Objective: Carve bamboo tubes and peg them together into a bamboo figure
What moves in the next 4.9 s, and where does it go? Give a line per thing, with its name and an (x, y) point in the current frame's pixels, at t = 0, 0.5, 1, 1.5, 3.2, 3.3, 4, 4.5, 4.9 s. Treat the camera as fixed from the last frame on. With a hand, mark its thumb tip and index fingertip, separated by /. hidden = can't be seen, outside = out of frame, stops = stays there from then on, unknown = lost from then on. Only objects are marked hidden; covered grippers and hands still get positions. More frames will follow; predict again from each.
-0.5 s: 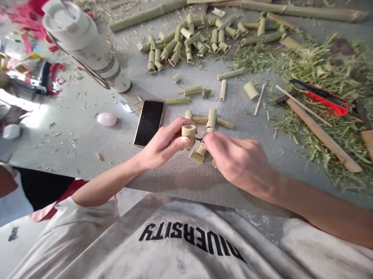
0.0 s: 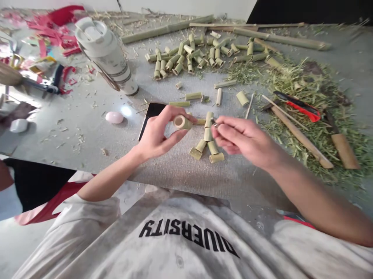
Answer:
short green bamboo tube: (182, 122) (171, 133) (171, 131) (173, 134) (175, 117) (177, 118) (179, 121) (178, 126) (177, 124)
thin wooden-handled carving tool: (218, 126) (276, 147) stops
red and black utility knife: (298, 106) (298, 106) (298, 106) (298, 106) (304, 96) (337, 80) (211, 122) (207, 127) (210, 137)
left hand: (187, 131)/(188, 118) (174, 136)/(175, 132) (171, 134)/(172, 130) (173, 138)/(174, 133) (187, 125)/(180, 119) (191, 128)/(181, 116) (196, 129)/(182, 117) (187, 132)/(182, 120) unknown
right hand: (213, 130)/(215, 142) (234, 201)/(226, 192) unknown

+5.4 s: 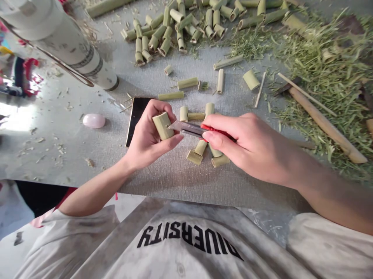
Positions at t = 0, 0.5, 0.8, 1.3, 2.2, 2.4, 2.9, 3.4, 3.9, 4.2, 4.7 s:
short green bamboo tube: (163, 126) (163, 127) (162, 124) (164, 124) (168, 132) (168, 134) (173, 133) (178, 134) (178, 132) stops
red and black utility knife: (210, 132) (205, 135) (211, 145) (204, 131) hidden hidden (214, 124) (214, 133) (215, 134) (214, 132) (215, 131)
left hand: (185, 142)/(171, 118) (174, 133)/(170, 119) (180, 132)/(170, 118) (181, 132)/(170, 117) (184, 150)/(175, 129) (181, 159)/(174, 133) (177, 135)/(187, 125) (178, 140)/(191, 127) (177, 135)/(191, 126) (180, 130)/(190, 126) (181, 126)/(191, 130)
right hand: (202, 132)/(216, 147) (198, 138)/(206, 150) (192, 133)/(198, 149) (203, 133)/(201, 139) (224, 96)/(224, 117) (225, 99)/(226, 120) (207, 134)/(211, 139) (208, 137)/(212, 142) (204, 134)/(214, 139) (204, 132)/(213, 136) (204, 126)/(212, 131)

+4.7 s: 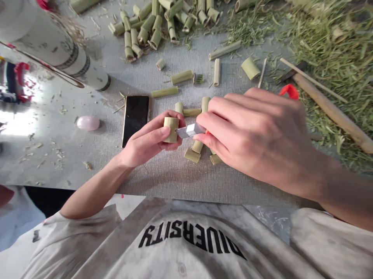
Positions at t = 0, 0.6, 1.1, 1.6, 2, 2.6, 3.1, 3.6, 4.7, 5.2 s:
red and black utility knife: (202, 129) (202, 129) (199, 130) (201, 129) (213, 122) (210, 129) (198, 135) (190, 135) (216, 150) (194, 131)
left hand: (172, 125)/(184, 128) (171, 129)/(183, 125) (172, 126)/(183, 131) (171, 127)/(182, 124) (170, 123)/(183, 127) (167, 124)/(178, 127) (171, 129)/(180, 125) (168, 146)/(179, 124) (163, 140)/(174, 122) (165, 139)/(173, 119)
right hand: (197, 123)/(207, 128) (200, 124)/(208, 130) (203, 123)/(205, 131) (201, 125)/(205, 127) (194, 126)/(202, 126) (198, 127)/(213, 132) (197, 134)/(203, 135) (184, 137)/(211, 158) (177, 131)/(204, 156) (189, 132)/(208, 150)

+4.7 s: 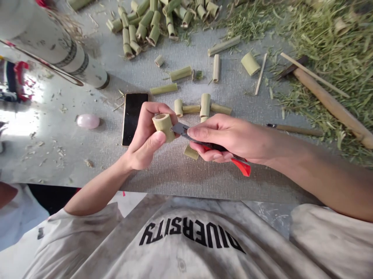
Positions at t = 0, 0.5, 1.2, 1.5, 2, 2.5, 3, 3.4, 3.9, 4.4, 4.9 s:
short green bamboo tube: (164, 127) (166, 126) (161, 125) (165, 126) (164, 126) (166, 135) (167, 141) (173, 121) (175, 130) (173, 125) (172, 127)
red and black utility knife: (214, 146) (193, 128) (193, 125) (192, 126) (215, 141) (240, 106) (268, 39) (330, 60) (351, 62) stops
short thin bamboo peg: (261, 74) (261, 74) (261, 74) (261, 74) (261, 74) (261, 74) (261, 74) (261, 74) (261, 74) (266, 101) (255, 115)
left hand: (161, 135)/(172, 118) (164, 135)/(172, 115) (161, 132)/(162, 119) (168, 141)/(170, 116) (161, 127)/(170, 118) (164, 135)/(176, 125) (165, 146)/(173, 136) (179, 128)/(176, 119) (171, 133)/(173, 129) (173, 130)/(171, 126) (170, 129)/(170, 126)
right hand: (175, 127)/(203, 152) (187, 128)/(207, 146) (178, 125)/(209, 146) (188, 128)/(209, 145) (182, 121)/(207, 149) (212, 72)/(231, 123) (268, 33)/(260, 73) (309, 72)/(306, 66) (280, 89)/(263, 90) (258, 90)/(247, 94) (258, 99)/(249, 106)

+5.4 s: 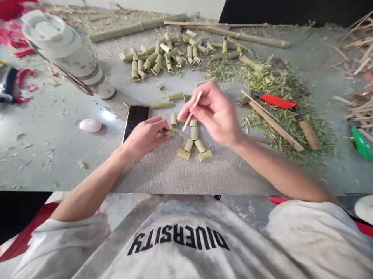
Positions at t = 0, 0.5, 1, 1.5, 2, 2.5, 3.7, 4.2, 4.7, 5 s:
short thin bamboo peg: (192, 111) (168, 121) (167, 122) (166, 122) (167, 121) (169, 121) (173, 128) (166, 136) hidden hidden
wooden-handled hammer: (273, 122) (273, 122) (273, 122) (273, 122) (275, 125) hidden hidden (110, 107) (108, 106) (112, 101)
left hand: (167, 136)/(166, 134) (166, 135)/(162, 135) (170, 129)/(168, 136) (172, 130)/(178, 129) (172, 129)/(177, 129) (173, 129)/(178, 129) (174, 131)/(176, 131) (173, 134)/(176, 133) (174, 134)/(175, 130) (181, 131)/(173, 130)
right hand: (187, 108)/(191, 107) (167, 122)/(167, 125) (166, 122)/(164, 129) (255, 105)/(255, 110) (269, 128)/(269, 126) unknown

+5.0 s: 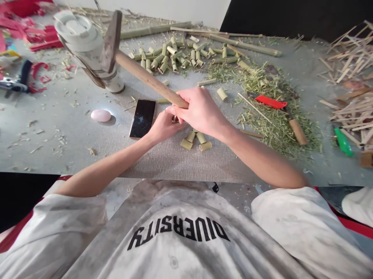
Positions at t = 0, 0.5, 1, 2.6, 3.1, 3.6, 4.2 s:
short green bamboo tube: (175, 119) (178, 123) (181, 128) hidden (171, 131) (172, 128) hidden
short thin bamboo peg: hidden hidden (177, 116) hidden (180, 124) stops
wooden-handled hammer: (147, 78) (147, 79) (153, 74) (149, 81) (153, 78) (149, 81) (142, 87)
left hand: (185, 123)/(178, 122) (185, 118)/(178, 121) (187, 108)/(181, 124) (184, 125)/(181, 120) (169, 135)/(172, 130) (170, 130)/(173, 128) unknown
right hand: (169, 111)/(179, 117) (169, 110)/(180, 117) (170, 108)/(178, 111) (172, 109)/(185, 114) (178, 110)/(187, 117) (178, 111)/(187, 116) (174, 111)/(187, 112)

